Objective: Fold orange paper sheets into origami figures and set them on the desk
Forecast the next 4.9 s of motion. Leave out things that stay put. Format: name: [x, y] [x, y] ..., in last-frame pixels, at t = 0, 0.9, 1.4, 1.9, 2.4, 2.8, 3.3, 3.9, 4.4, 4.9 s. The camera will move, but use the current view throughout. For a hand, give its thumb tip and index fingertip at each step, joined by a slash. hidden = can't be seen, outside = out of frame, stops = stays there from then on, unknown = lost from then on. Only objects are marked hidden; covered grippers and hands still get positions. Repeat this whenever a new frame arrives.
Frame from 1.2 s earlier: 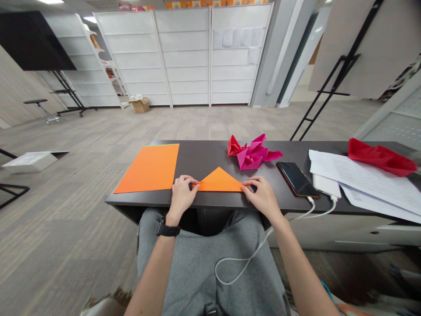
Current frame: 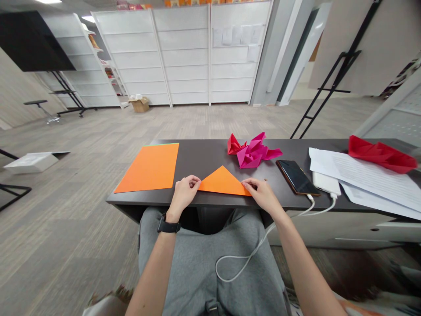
left hand: [199, 183]/[200, 185] [199, 187]/[198, 191] [202, 198]/[206, 194] [195, 191]/[193, 185] [196, 191]/[198, 181] [196, 186]/[198, 177] [196, 185]/[197, 181] [195, 190]/[200, 187] [195, 193]/[200, 190] [195, 194]/[198, 192]
right hand: [244, 183]/[240, 186] [245, 189]/[242, 192] [245, 196]/[241, 195] [246, 192]/[245, 192] [246, 192]/[247, 183] [244, 189]/[244, 179] [246, 186]/[243, 183] [244, 193]/[238, 192] [242, 195]/[238, 188] [243, 197]/[236, 189]

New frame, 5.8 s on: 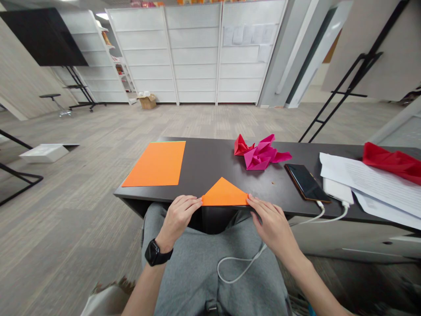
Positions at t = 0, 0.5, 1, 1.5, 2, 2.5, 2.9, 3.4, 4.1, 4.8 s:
folded orange origami paper: [224, 194] [225, 198] [226, 185] [224, 188] [223, 187] [223, 188] [223, 187] [222, 187] [226, 182] [219, 171]
left hand: [196, 206]/[205, 204] [191, 199]/[196, 200] [196, 173]/[188, 167] [201, 175]/[198, 174] [200, 174]/[196, 174] [199, 173]/[196, 175] [199, 173]/[197, 174] [198, 173]/[196, 174] [198, 172]/[194, 163] [225, 176]/[221, 176]
right hand: [255, 211]/[246, 199] [261, 209]/[257, 204] [257, 179]/[260, 173] [247, 180]/[249, 174] [247, 180]/[248, 177] [247, 178]/[248, 178] [248, 178]/[248, 176] [247, 177]/[247, 177] [253, 176]/[252, 176] [238, 198]/[234, 199]

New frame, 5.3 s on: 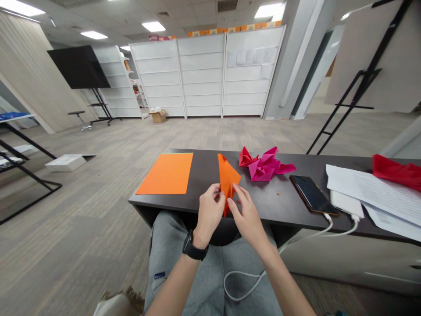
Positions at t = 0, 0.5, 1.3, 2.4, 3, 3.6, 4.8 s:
folded orange origami paper: [228, 179] [226, 176] [222, 195] [227, 198] [229, 190] [230, 191] [226, 190]
left hand: [224, 193]/[228, 187] [227, 190]/[229, 188] [215, 191]/[220, 189] [205, 190]/[206, 186] [207, 191]/[208, 188] [208, 194]/[210, 194] [207, 198]/[206, 183]
right hand: [231, 200]/[231, 185] [229, 196]/[224, 185] [222, 182]/[219, 167] [218, 190]/[212, 181] [252, 207]/[248, 205] [254, 210]/[246, 204] [233, 199]/[232, 200]

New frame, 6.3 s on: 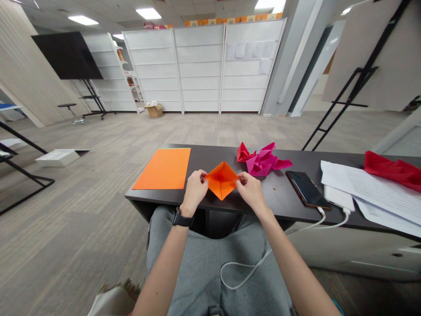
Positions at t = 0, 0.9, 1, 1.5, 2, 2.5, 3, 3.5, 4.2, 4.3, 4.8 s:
folded orange origami paper: [222, 181] [220, 187] [220, 188] [222, 189] [221, 189] [221, 189] [220, 189] [219, 187] [217, 184] stops
left hand: [203, 181]/[209, 177] [203, 184]/[212, 187] [203, 185]/[212, 186] [208, 187]/[215, 184] [214, 191]/[222, 189] [214, 192]/[222, 191] [216, 196]/[223, 195] [216, 195]/[221, 195] [217, 199]/[220, 201] [215, 200]/[220, 202] [206, 198]/[217, 196]
right hand: [238, 180]/[235, 180] [239, 187]/[227, 184] [238, 188]/[226, 184] [234, 189]/[226, 182] [233, 191]/[225, 186] [229, 195]/[225, 196] [230, 194]/[225, 195] [225, 195]/[224, 200] [225, 196]/[224, 199] [224, 197]/[223, 200] [223, 195]/[217, 188]

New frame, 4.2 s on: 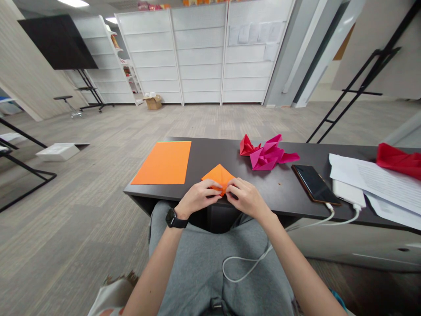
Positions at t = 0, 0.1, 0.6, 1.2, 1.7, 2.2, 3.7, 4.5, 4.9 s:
left hand: [220, 196]/[223, 197] [217, 196]/[222, 198] [207, 194]/[220, 192] [210, 186]/[211, 179] [211, 188]/[211, 180] [211, 189]/[212, 180] [209, 201]/[217, 194] [206, 195]/[206, 180] [209, 192]/[210, 180]
right hand: [228, 192]/[226, 195] [227, 193]/[226, 196] [226, 191]/[220, 183] [224, 192]/[220, 185] [225, 192]/[221, 187] [225, 195]/[218, 193] [222, 198]/[212, 188] [213, 188]/[210, 176] [213, 188]/[211, 176]

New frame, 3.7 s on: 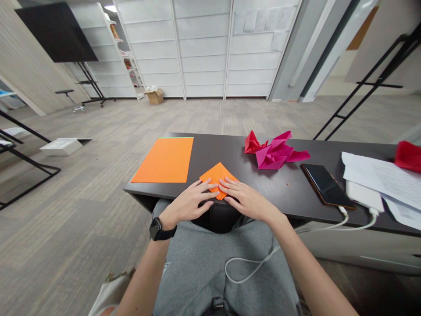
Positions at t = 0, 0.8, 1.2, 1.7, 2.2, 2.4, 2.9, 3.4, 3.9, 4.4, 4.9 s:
left hand: [212, 202]/[221, 195] [209, 195]/[209, 179] [213, 192]/[214, 179] [218, 194]/[220, 181] [218, 194]/[219, 184] [218, 195]/[219, 178] [207, 189]/[213, 184] [213, 199]/[217, 199] stops
right hand: [226, 199]/[216, 188] [217, 187]/[214, 174] [217, 187]/[214, 175] [219, 186]/[217, 171] [220, 185]/[217, 173] [222, 184]/[217, 170] [235, 188]/[227, 178] [229, 196]/[222, 193] [227, 191]/[227, 198] [224, 202]/[222, 204] [224, 200]/[225, 206]

